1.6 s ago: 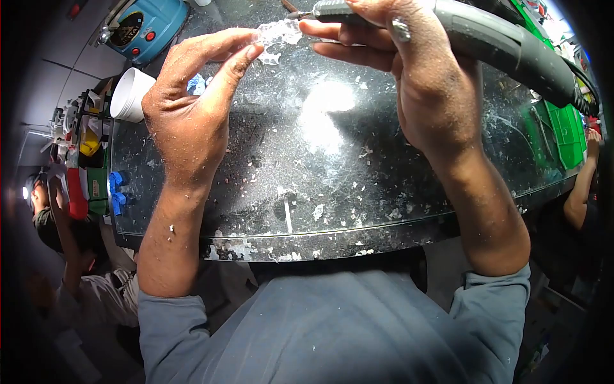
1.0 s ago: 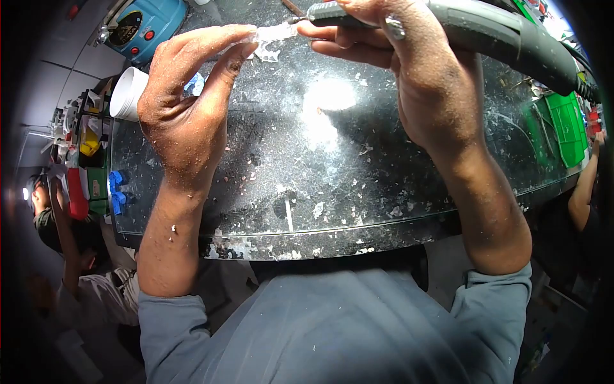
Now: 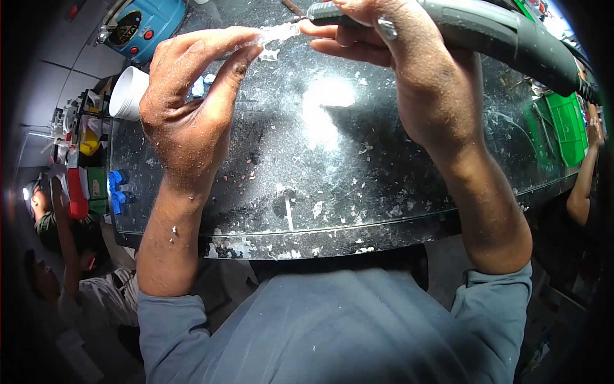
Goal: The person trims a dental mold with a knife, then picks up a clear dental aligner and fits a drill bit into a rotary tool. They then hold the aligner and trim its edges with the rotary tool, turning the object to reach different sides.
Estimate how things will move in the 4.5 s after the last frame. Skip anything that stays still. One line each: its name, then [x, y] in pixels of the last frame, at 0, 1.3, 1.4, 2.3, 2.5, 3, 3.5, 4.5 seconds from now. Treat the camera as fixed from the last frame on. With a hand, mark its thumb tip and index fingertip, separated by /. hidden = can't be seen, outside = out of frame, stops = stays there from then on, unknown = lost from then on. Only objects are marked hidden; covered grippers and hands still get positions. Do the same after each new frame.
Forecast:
clear dental aligner: [279, 33] [283, 36] [285, 36] [281, 24] [280, 21] [277, 17] [272, 21] [274, 29]
gray corded rotary tool: [460, 25] [462, 25] [462, 26] [456, 29] [455, 27] [470, 29] [475, 30] [467, 27]
left hand: [246, 56]/[251, 36] [248, 59]/[258, 38] [255, 58]/[263, 39] [258, 54]/[256, 34] [255, 57]/[251, 36] [253, 54]/[247, 36] [253, 57]/[246, 35] [247, 56]/[245, 36]
right hand: outside outside/[341, 2] [325, 2]/[331, 7] outside [333, 12]/outside [334, 15]/[330, 13] [329, 14]/[327, 15] [328, 12]/[326, 14]

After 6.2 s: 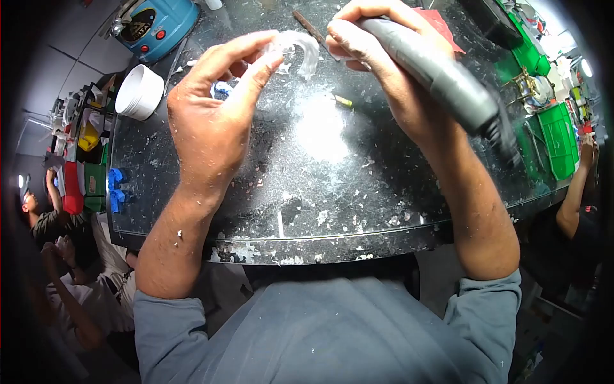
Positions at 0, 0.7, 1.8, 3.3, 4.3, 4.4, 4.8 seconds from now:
clear dental aligner: [299, 42] [288, 47] [285, 51] [281, 47] [279, 51] [278, 51] [285, 51]
gray corded rotary tool: [427, 67] [417, 64] [435, 70] [423, 97] [414, 105] [409, 108] [431, 89]
left hand: [275, 65]/[272, 38] [277, 64]/[296, 48] [245, 52]/[274, 53] [262, 58]/[277, 53] [273, 64]/[280, 59] [274, 64]/[281, 60] [279, 65]/[285, 59]
right hand: [348, 43]/[338, 20] [333, 45]/[329, 25] [354, 36]/[342, 30] [321, 85]/[326, 38] [329, 69]/[326, 39] [328, 74]/[325, 41] [332, 46]/[331, 19]

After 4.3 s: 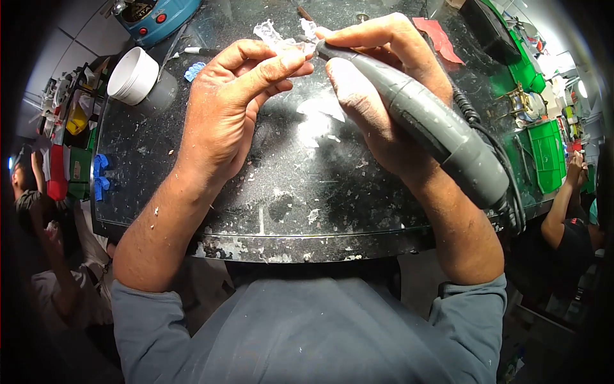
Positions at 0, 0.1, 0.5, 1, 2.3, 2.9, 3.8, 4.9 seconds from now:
clear dental aligner: [288, 43] [287, 43] [294, 44] [320, 61] [295, 34] [293, 31] [284, 31] [301, 46]
gray corded rotary tool: [417, 110] [414, 113] [436, 97] [437, 73] [428, 100] [410, 108] [379, 123] [445, 74]
left hand: [281, 55]/[288, 52] [281, 56]/[288, 52] [286, 58]/[292, 52] [286, 56]/[306, 45] [268, 51]/[279, 36] [282, 51]/[286, 39] [284, 60]/[278, 52] [284, 61]/[281, 45]
right hand: [337, 66]/[337, 36] [338, 71]/[339, 38] [344, 45]/[346, 18] [351, 39]/[365, 16] [347, 61]/[344, 29] [331, 71]/[335, 36] [303, 88]/[309, 44] [352, 42]/[348, 27]

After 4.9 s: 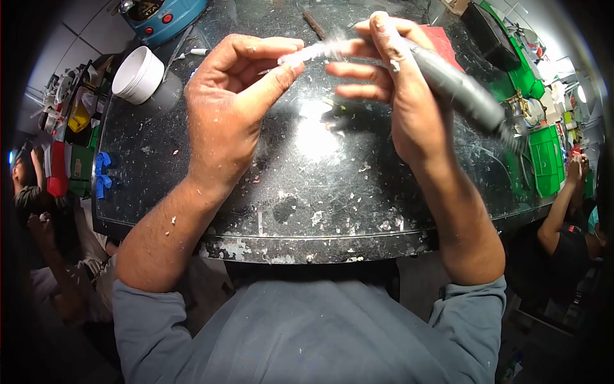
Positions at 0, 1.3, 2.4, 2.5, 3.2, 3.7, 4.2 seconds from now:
clear dental aligner: [309, 52] [332, 59] [316, 27] [312, 33] [302, 34] [313, 38] [325, 44]
gray corded rotary tool: [446, 82] [426, 67] [435, 91] [430, 91] [453, 94] [463, 91] [465, 94]
left hand: [293, 66]/[290, 51] [295, 80]/[312, 68] [291, 68]/[289, 32] [294, 62]/[289, 14] [285, 59]/[286, 42] [288, 64]/[290, 45] [293, 72]/[297, 48]
right hand: [357, 50]/[353, 34] [349, 53]/[352, 33] [357, 55]/[367, 16] [351, 59]/[362, 18] [377, 52]/[377, 26] [380, 44]/[380, 35] [394, 52]/[389, 44]

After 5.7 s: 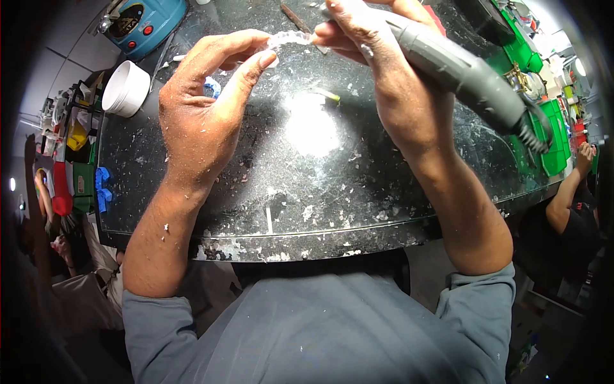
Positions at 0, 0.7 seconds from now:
gray corded rotary tool: [439, 58] [415, 76]
right hand: [330, 2]/outside [322, 48]/outside

